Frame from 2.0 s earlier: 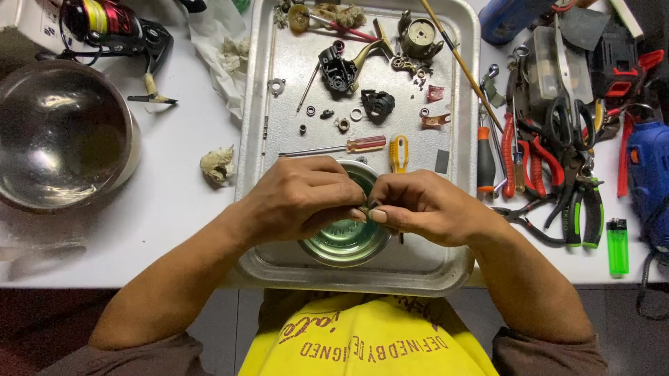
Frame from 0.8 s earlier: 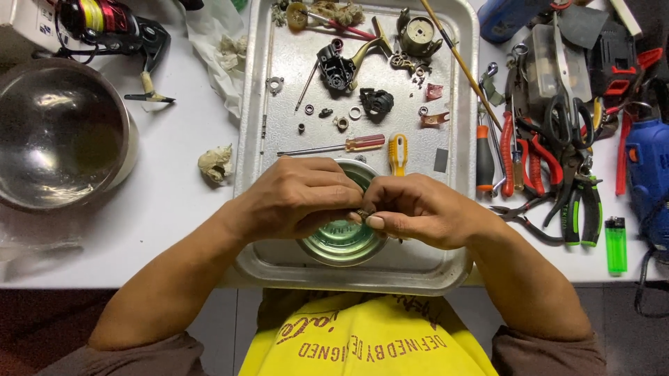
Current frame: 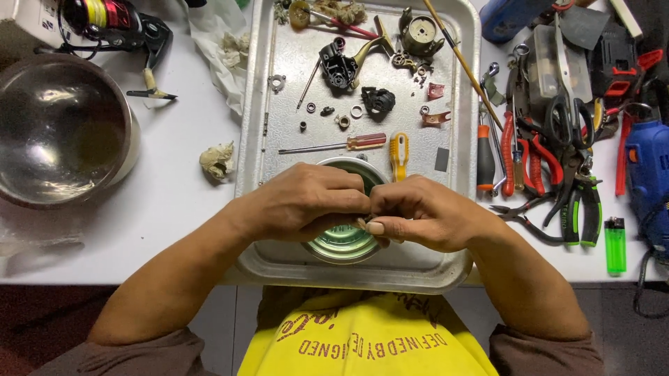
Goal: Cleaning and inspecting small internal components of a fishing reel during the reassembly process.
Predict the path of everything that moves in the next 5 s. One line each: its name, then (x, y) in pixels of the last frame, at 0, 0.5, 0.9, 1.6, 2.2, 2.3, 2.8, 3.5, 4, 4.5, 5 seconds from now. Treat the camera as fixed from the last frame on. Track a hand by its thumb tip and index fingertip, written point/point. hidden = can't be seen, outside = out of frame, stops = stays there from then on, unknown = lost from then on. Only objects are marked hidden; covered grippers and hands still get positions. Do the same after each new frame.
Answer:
small brass pinion gear shaft: (365, 219) (364, 222) (363, 209) (366, 208) (368, 208) (369, 207) (367, 204) stops
small dark sandpaper piece: (371, 217) (372, 213) (373, 209) (371, 204) (370, 199) (371, 198) hidden hidden (371, 197) hidden hidden
left hand: (361, 214)/(369, 214) (356, 214)/(374, 215) (353, 202)/(373, 199) (363, 212)/(364, 208) (359, 202)/(364, 204) (359, 200)/(367, 203) (359, 199)/(368, 201) stops
right hand: (370, 228)/(369, 234) (367, 235)/(364, 235) (374, 221)/(370, 225) (370, 224)/(381, 231) (375, 202)/(376, 221) (375, 205)/(379, 223) (373, 202)/(372, 219) (373, 204)/(375, 217) stops

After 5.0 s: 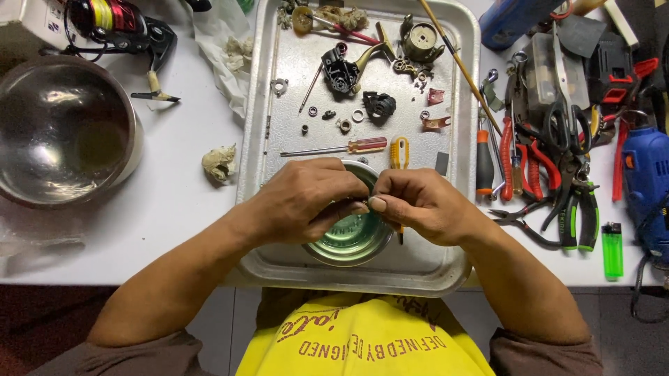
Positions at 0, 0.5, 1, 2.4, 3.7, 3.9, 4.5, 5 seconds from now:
small brass pinion gear shaft: (366, 203) (367, 200) (365, 202) (362, 203) (365, 199) (367, 196) (366, 190) (368, 186)
small dark sandpaper piece: hidden hidden (370, 199) hidden hidden (372, 192) (370, 185) (371, 177)
right hand: (374, 202)/(377, 217) (378, 202)/(377, 212) (373, 205)/(378, 218) (373, 205)/(372, 215) (374, 199)/(371, 210) (380, 195)/(374, 205) (378, 188)/(372, 190) (379, 178)/(371, 182)

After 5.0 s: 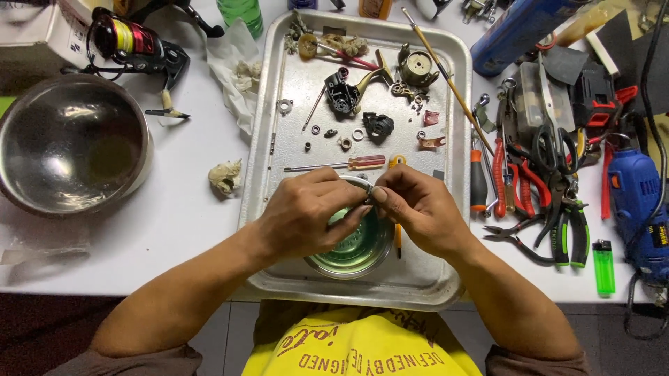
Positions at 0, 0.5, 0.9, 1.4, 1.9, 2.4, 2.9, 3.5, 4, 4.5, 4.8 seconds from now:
small brass pinion gear shaft: (368, 200) (370, 208) (372, 201) (376, 200) (382, 194) (383, 193) (385, 195) (384, 197) (383, 196) (382, 198) (383, 201)
small dark sandpaper piece: (370, 192) (372, 201) (370, 206) (374, 192) stops
left hand: (368, 206)/(370, 202) (368, 212)/(378, 200) (365, 209)/(367, 207) (369, 210)/(375, 215) (371, 206)/(371, 226) (368, 201)/(374, 220) stops
right hand: (378, 192)/(371, 197) (381, 202)/(374, 202) (383, 195)/(369, 202) (384, 199)/(374, 197) (381, 201)/(379, 200) (380, 201)/(372, 194) (383, 205)/(375, 198) (379, 201)/(373, 202) (386, 203)/(374, 199) stops

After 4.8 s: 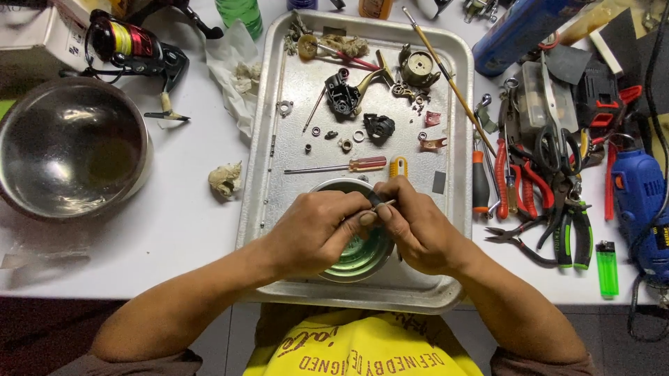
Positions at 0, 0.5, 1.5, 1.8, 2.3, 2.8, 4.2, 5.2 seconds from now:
small brass pinion gear shaft: (384, 205) (382, 202) (384, 205) (382, 205) (382, 205) (379, 206) (375, 204) (355, 181)
small dark sandpaper piece: (374, 200) (377, 196) (377, 204) (377, 198) (378, 199) (385, 196) (383, 211) (347, 216)
left hand: (370, 213)/(374, 222) (365, 214)/(367, 211) (365, 213)/(369, 212) (369, 215)/(374, 214) (368, 215)/(373, 212) (368, 213)/(370, 213) (370, 218)/(367, 215) (351, 193)/(351, 196)
right hand: (387, 205)/(375, 204) (386, 205)/(376, 210) (386, 208)/(374, 211) (387, 206)/(375, 212) (387, 206)/(373, 215) (392, 202)/(381, 209) (388, 202)/(374, 202) (392, 196)/(381, 183)

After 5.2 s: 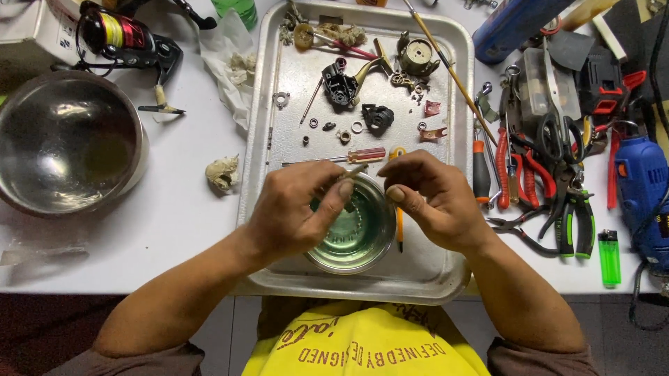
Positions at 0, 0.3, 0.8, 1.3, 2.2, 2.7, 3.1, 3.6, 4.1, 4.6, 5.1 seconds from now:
small brass pinion gear shaft: (353, 172) (327, 143) (323, 139) (351, 168) (360, 180) (358, 195) (361, 195) (362, 195) (364, 195) hidden hidden
small dark sandpaper piece: (350, 207) (350, 207) (357, 200) (365, 191) (373, 186) (369, 185) (368, 190) (366, 198) hidden hidden hidden
left hand: (349, 184)/(350, 188) (325, 152)/(332, 156) (320, 154)/(322, 141) (349, 186)/(355, 170) (357, 193)/(360, 193) (359, 204)/(355, 208) (358, 200)/(357, 209) (358, 196)/(362, 211) (354, 194)/(350, 226) (357, 191)/(348, 220) (357, 194)/(351, 225)
right hand: (391, 187)/(380, 174) (360, 198)/(354, 186) (350, 209)/(346, 200) (376, 190)/(377, 183) (388, 188)/(388, 194) (380, 198)/(388, 191) (372, 201)/(370, 202) (369, 202)/(363, 194) (375, 202)/(362, 197) (368, 194)/(358, 190) (375, 198)/(364, 196)

